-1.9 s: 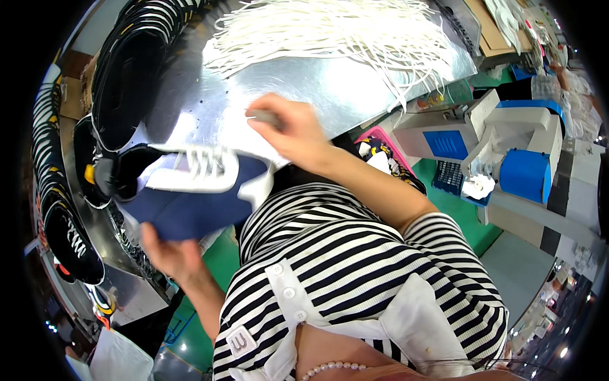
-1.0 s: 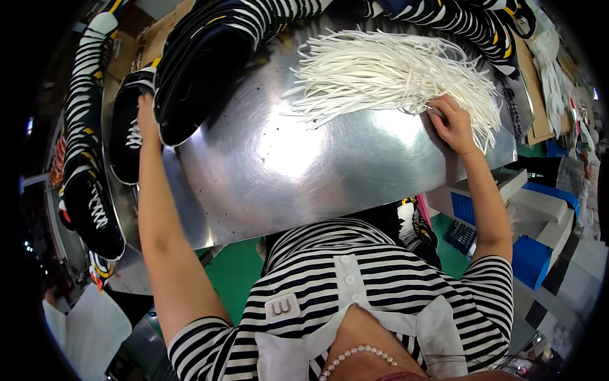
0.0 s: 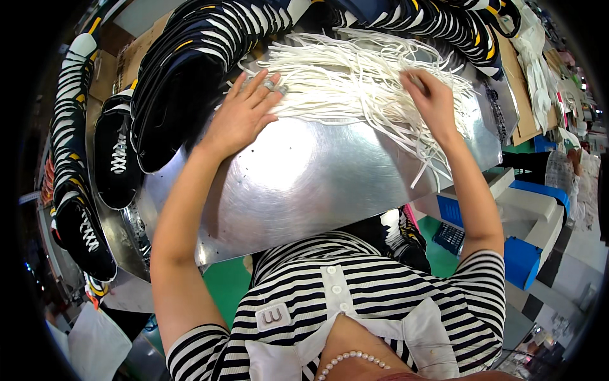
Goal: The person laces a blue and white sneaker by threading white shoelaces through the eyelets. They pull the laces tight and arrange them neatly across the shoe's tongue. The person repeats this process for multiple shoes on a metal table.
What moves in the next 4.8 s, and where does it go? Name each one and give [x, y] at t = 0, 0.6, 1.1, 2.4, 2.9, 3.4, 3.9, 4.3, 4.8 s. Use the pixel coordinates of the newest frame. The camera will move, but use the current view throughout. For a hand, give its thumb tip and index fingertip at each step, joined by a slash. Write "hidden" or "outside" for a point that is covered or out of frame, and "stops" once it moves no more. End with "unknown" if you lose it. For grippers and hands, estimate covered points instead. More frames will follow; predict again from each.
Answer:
navy and white sneaker upper: [179, 110] [180, 102] [240, 167] [245, 165] [249, 188] [253, 185] [254, 194] [255, 222] [254, 184]
white shoelace: hidden [485, 79] [337, 199] [342, 226] [296, 199] [303, 217] [303, 219] [297, 222] [299, 208]
lacing awl with wrapped handle: [415, 83] [405, 115] [387, 163] [368, 184] [310, 160] [312, 191] [313, 202] [321, 171] [329, 135]
pile of white shoelaces: [366, 84] [358, 107] stops
left hand: [275, 117]/[279, 94] [150, 148]/[135, 148] [296, 212]/[286, 178] [224, 175]/[213, 161] [261, 169]/[276, 172] [278, 187]/[281, 180] [279, 198]/[282, 189] [289, 209]/[286, 196] [264, 193]/[269, 186]
right hand: [401, 84]/[400, 75] [468, 42]/[453, 22] [371, 182]/[365, 156] [342, 186]/[337, 185] [288, 166]/[284, 166] [290, 195]/[293, 200] [304, 206]/[306, 195] [291, 192]/[297, 186] [306, 149]/[310, 131]

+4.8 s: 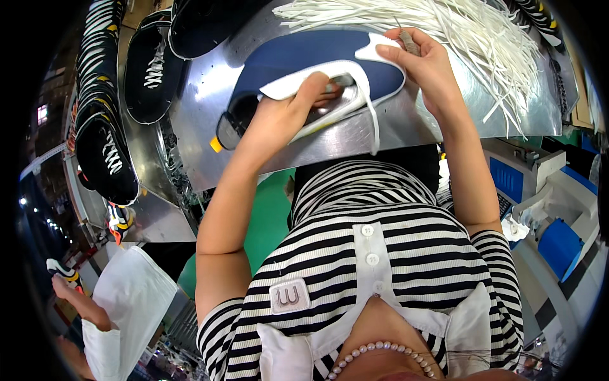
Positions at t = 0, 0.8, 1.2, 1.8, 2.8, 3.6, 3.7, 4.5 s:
navy and white sneaker upper: [314, 84] [305, 71] [316, 87] [326, 87] [317, 82] [315, 96] [316, 93] [338, 76]
white shoelace: [369, 110] [376, 118] [365, 101] [356, 70] [374, 122] [353, 138] [354, 135] [390, 94]
lacing awl with wrapped handle: [407, 40] [429, 177] [382, 62] [379, 106] [423, 59] [410, 78] [411, 78] [414, 86]
left hand: [332, 82]/[334, 84] [314, 87]/[309, 70] [340, 97]/[331, 82] [348, 81]/[331, 83] [337, 108]/[342, 97] [335, 95]/[333, 92] [321, 89]/[318, 86] [370, 68]/[369, 62]
right hand: [381, 47]/[384, 36] [416, 178]/[416, 171] [359, 71]/[353, 62] [375, 106]/[377, 106] [402, 69]/[412, 56] [380, 87]/[389, 68] [383, 84]/[392, 66] [394, 83]/[387, 71]

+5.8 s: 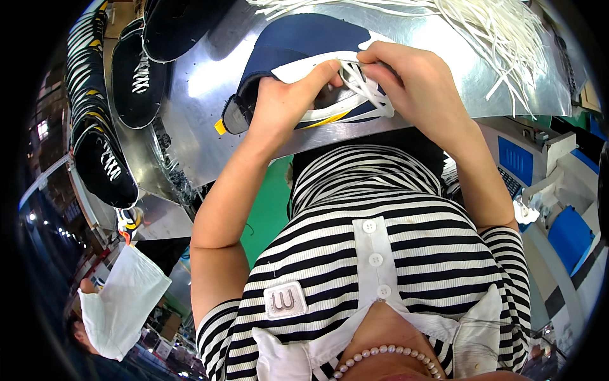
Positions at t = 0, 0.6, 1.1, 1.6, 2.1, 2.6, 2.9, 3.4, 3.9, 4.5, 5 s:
navy and white sneaker upper: [309, 71] [317, 68] [327, 79] [321, 74] [322, 74] [312, 77] [315, 78] [322, 84] [311, 92] [312, 95] [311, 82]
white shoelace: [364, 86] [366, 77] [333, 83] [348, 65] [348, 66] [353, 106] [356, 103] [361, 75] [342, 86] [350, 99] [347, 79]
lacing awl with wrapped handle: [366, 65] [355, 29] [364, 64] [371, 103] [359, 95] [354, 85] [355, 87] [349, 67] [343, 45] [369, 80] [395, 67]
left hand: [337, 69]/[337, 77] [345, 65]/[333, 49] [283, 130]/[271, 105] [337, 93]/[317, 77] [347, 102]/[340, 92] [343, 114]/[342, 114] [346, 115]/[341, 113] [345, 118]/[336, 115] [338, 85]/[299, 53] [336, 86]/[306, 67] [312, 81]/[288, 54]
right hand: [368, 68]/[373, 65] [364, 37]/[357, 23] [370, 29]/[374, 17] [376, 108]/[375, 91] [355, 94]/[360, 89] [353, 94]/[346, 81] [350, 98]/[342, 82] outside [325, 56]/[316, 36] [363, 86]/[371, 76] [384, 73]/[391, 59]

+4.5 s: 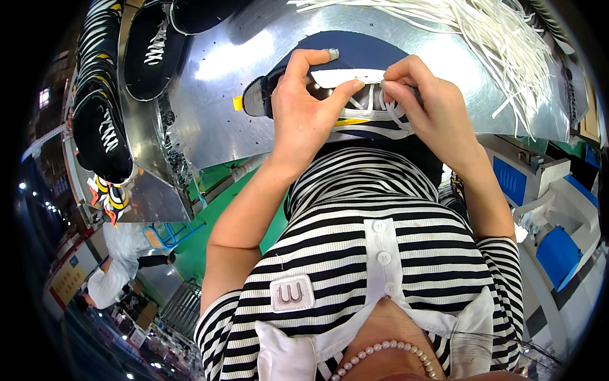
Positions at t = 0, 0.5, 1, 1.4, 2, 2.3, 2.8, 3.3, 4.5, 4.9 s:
navy and white sneaker upper: [338, 88] [338, 76] [344, 72] [338, 59] [343, 47] [339, 59] [342, 59] [344, 62] [350, 73] [332, 78]
white shoelace: [371, 98] [369, 79] [368, 73] [377, 77] [380, 74] [376, 62] [375, 56] [373, 56] [393, 76] [368, 81]
lacing awl with wrapped handle: [392, 83] [418, 74] [409, 82] [403, 107] [391, 148] [407, 51] hidden hidden hidden [382, 45]
left hand: [360, 84]/[333, 61] [336, 76]/[316, 46] [320, 75]/[311, 45] [355, 77]/[343, 64] [361, 75]/[359, 59] [354, 70]/[349, 61] [365, 81]/[348, 67] [371, 88]/[358, 76] [362, 103]/[356, 82] [353, 63]/[327, 47]
right hand: [386, 87]/[394, 79] [409, 78]/[415, 67] [398, 91]/[410, 79] [403, 183]/[392, 173] [376, 149]/[372, 142] [389, 53]/[385, 42] [403, 76]/[408, 69] [376, 81]/[386, 80] [453, 28]/[442, 18] [360, 53]/[359, 45]

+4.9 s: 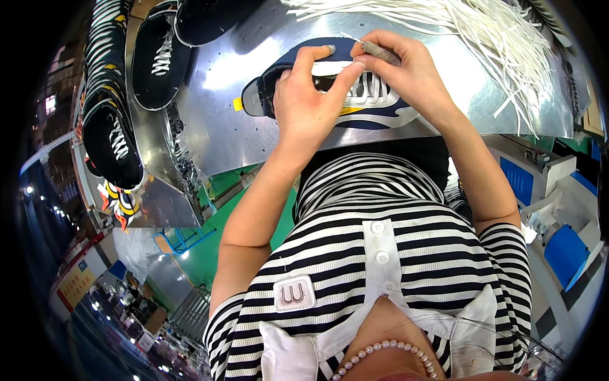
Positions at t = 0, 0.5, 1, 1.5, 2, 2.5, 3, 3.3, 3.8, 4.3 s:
navy and white sneaker upper: [333, 86] [334, 83] [338, 84] [349, 83] [357, 81] [355, 80] [354, 86] [351, 84] [352, 76] [351, 92]
white shoelace: [367, 88] [365, 91] [367, 94] [376, 94] [376, 89] [379, 80] [382, 82] [379, 81] [377, 72] [381, 93]
lacing awl with wrapped handle: [379, 51] [395, 80] [400, 73] [405, 67] [392, 155] [421, 123] [404, 99] [397, 99] [402, 79] [406, 60]
left hand: [352, 71]/[326, 56] [351, 79]/[331, 58] [345, 84]/[333, 60] [359, 91]/[342, 50] [356, 58]/[344, 45] [354, 110]/[335, 71] [362, 111]/[350, 90] [365, 104]/[351, 88] [366, 109]/[362, 95] [355, 126]/[346, 116]
right hand: [358, 61]/[357, 53] [385, 81]/[389, 76] [390, 73]/[389, 65] [383, 70]/[381, 57] [375, 138]/[368, 134] [393, 125]/[390, 114] [375, 99]/[379, 101] [385, 107]/[393, 97] [373, 99]/[381, 100] [392, 63]/[401, 53]

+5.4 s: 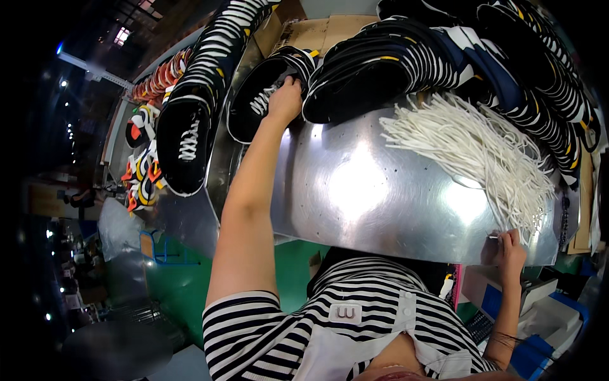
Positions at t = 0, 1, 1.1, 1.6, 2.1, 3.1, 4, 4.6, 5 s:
navy and white sneaker upper: [357, 88] [366, 171] [378, 181] [365, 192] [377, 186] [367, 211] [375, 187] [377, 148] [380, 194]
white shoelace: hidden [436, 257] [423, 259] [404, 222] [410, 231] [407, 236] [401, 216] [414, 213] [419, 217]
lacing awl with wrapped handle: [498, 237] [461, 238] [446, 225] [422, 195] [428, 205] hidden [462, 183] [433, 292] [446, 197]
left hand: [294, 93]/[294, 83] [418, 214]/[418, 196] [382, 185]/[377, 170] [380, 192]/[371, 185] [397, 179]/[403, 192] [377, 195]/[399, 195] [384, 211]/[387, 195] [378, 180]/[378, 164] [396, 209]/[397, 198]
right hand: [504, 242]/[503, 237] [447, 236]/[446, 227] [430, 223]/[427, 217] [410, 194]/[405, 193] [414, 203]/[409, 202] [418, 210]/[420, 207] [446, 181]/[445, 179] [426, 295]/[428, 289] [430, 197]/[427, 188]

